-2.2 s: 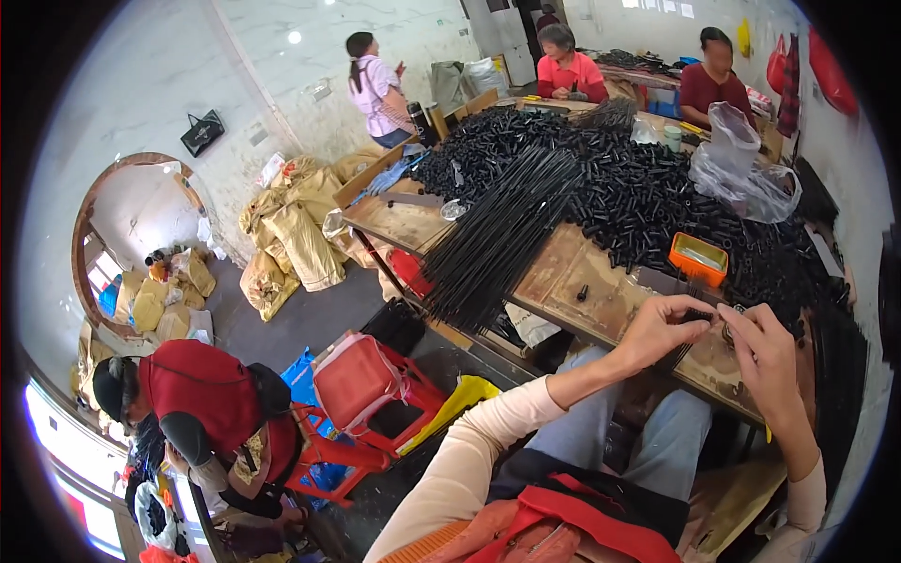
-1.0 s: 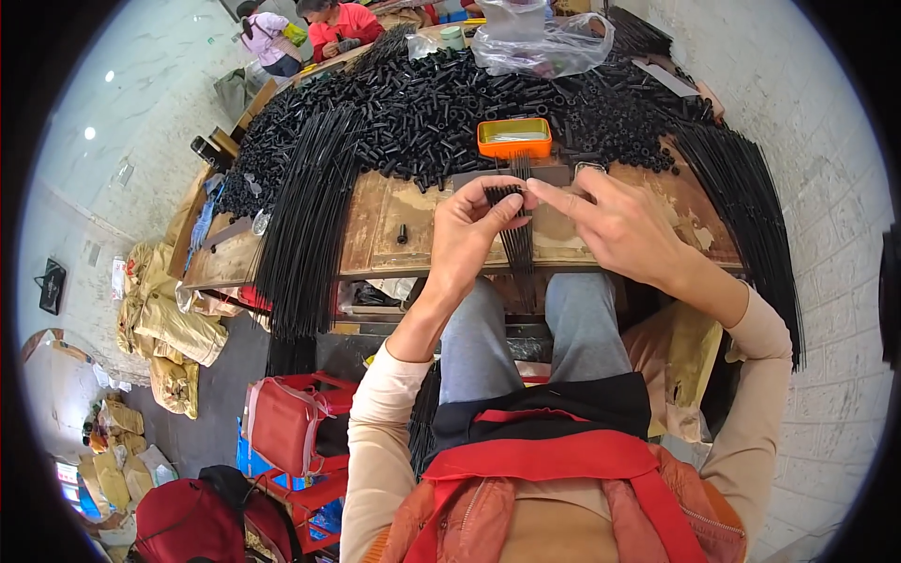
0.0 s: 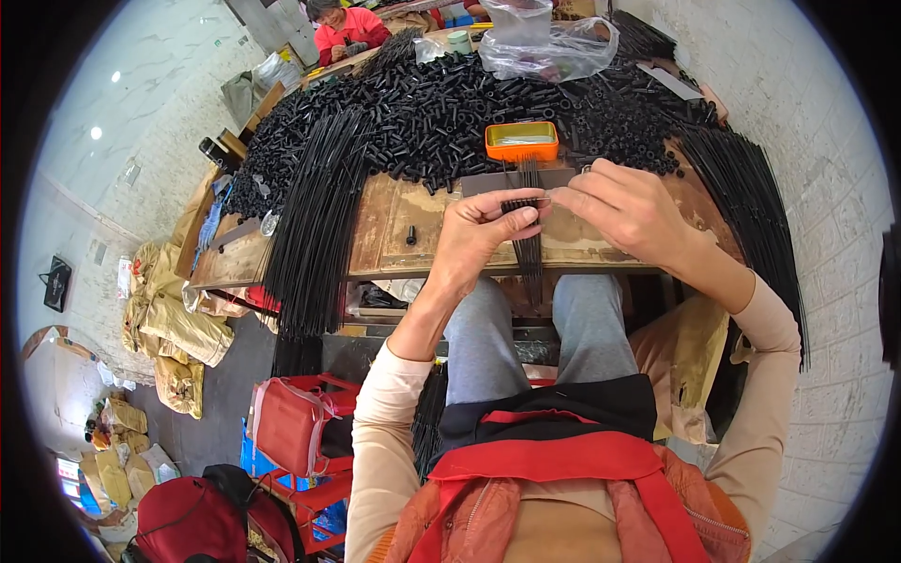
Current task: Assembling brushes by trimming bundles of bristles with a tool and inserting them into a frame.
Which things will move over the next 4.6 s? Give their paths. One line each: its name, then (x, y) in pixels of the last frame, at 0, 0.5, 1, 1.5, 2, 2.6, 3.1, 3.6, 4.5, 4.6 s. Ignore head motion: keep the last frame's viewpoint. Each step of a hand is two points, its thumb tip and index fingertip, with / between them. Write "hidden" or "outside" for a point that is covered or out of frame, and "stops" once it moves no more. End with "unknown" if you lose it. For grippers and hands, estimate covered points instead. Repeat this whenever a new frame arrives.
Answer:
small bundle of thin black rods: (527, 236) (525, 238) (522, 225) (530, 231) (533, 226) (525, 226) (566, 206) (553, 194) (550, 226) (543, 221)
thin silver wire: (542, 198) (542, 194) (502, 224) (544, 292) (537, 250) hidden hidden hidden hidden hidden
left hand: (531, 213)/(538, 192) (531, 214)/(537, 190) (537, 280)/(546, 231) (534, 283)/(548, 234) (543, 284)/(556, 226) (543, 283)/(549, 231) (562, 269)/(556, 222) (560, 263)/(549, 215) (559, 275)/(563, 223) (556, 276)/(561, 223)
right hand: (585, 213)/(566, 193) (586, 205)/(564, 187) (575, 171)/(568, 165) (526, 148)/(528, 148) (526, 124)/(526, 125) (533, 195)/(534, 193) (535, 162)/(539, 162) (527, 143)/(531, 150) (558, 165)/(545, 160) (554, 171)/(544, 168)

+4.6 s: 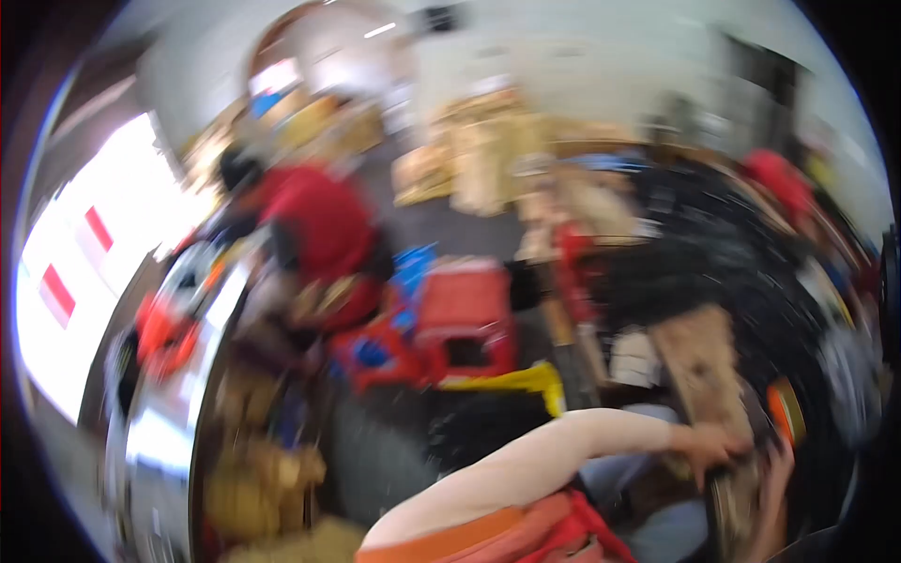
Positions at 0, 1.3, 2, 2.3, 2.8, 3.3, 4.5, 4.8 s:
small bundle of thin black rods: (732, 459) (729, 448) (702, 469) (704, 469) stops
thin silver wire: hidden hidden (627, 499) (628, 501) (629, 501) (630, 501) (649, 503) (647, 506)
left hand: (693, 492)/(735, 473) (692, 484)/(737, 466) (698, 460)/(726, 472) (698, 460)/(727, 472) (698, 460)/(729, 472) (697, 459)/(728, 474) (700, 464)/(732, 474) (696, 484)/(730, 474)

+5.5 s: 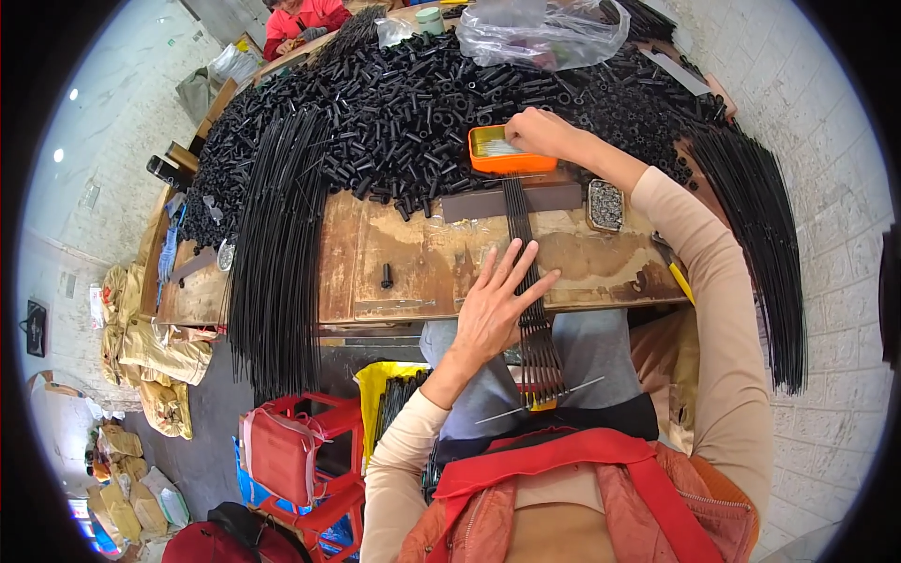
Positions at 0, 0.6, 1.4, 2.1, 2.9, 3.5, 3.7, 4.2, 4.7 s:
small bundle of thin black rods: (531, 296) (532, 297) (530, 291) (530, 287) (529, 280) (528, 279) (529, 280) (524, 273) (524, 265)
thin silver wire: (541, 401) (537, 410) (541, 397) (544, 388) (556, 377) (560, 372) (560, 374) (555, 364) (552, 342)
left hand: (519, 309)/(558, 271) (539, 317)/(557, 271) (519, 307)/(561, 267) stops
right hand: (518, 140)/(518, 140) (540, 182)/(539, 178) (552, 179)/(547, 175) (546, 176)/(540, 170) (538, 176)/(533, 171) (540, 175)/(532, 170) (538, 176)/(530, 171) (528, 167)/(529, 161) (525, 146)/(521, 144)

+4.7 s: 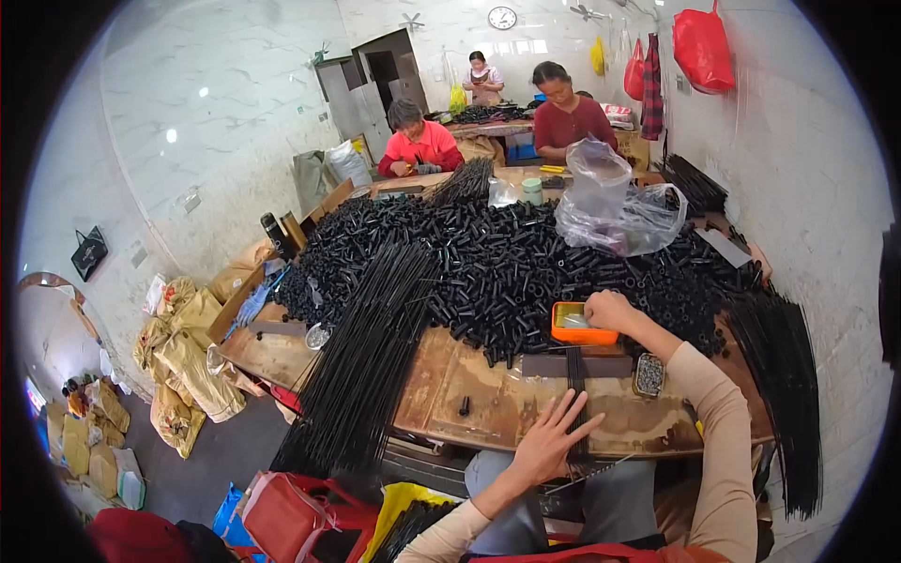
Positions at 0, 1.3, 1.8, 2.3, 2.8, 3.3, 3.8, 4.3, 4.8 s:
small bundle of thin black rods: (577, 415) (570, 473) (572, 471) (573, 469) (604, 422) (636, 344) (678, 416) (614, 465) (590, 472)
thin silver wire: (588, 476) outside outside outside hidden hidden hidden hidden hidden
left hand: (565, 447)/(604, 412) (556, 461)/(599, 432) unknown
right hand: (594, 319)/(591, 317) (609, 357)/(596, 350) (596, 354)/(591, 349) (605, 360)/(594, 337) (589, 456)/(576, 455) (674, 300)/(667, 290) (644, 330)/(638, 360) (622, 437)/(605, 461) (585, 482)/(573, 489)

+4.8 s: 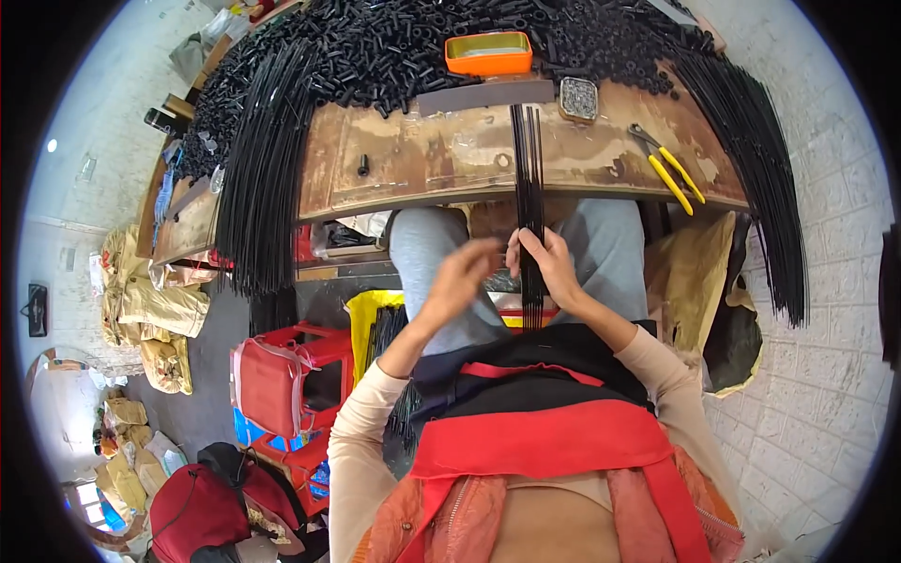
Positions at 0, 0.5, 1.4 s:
left hand: (488, 264)/(497, 246) (483, 176)/(495, 177) (418, 154)/(423, 154)
right hand: (526, 229)/(515, 241) (523, 207)/(511, 212) (515, 213)/(506, 220)

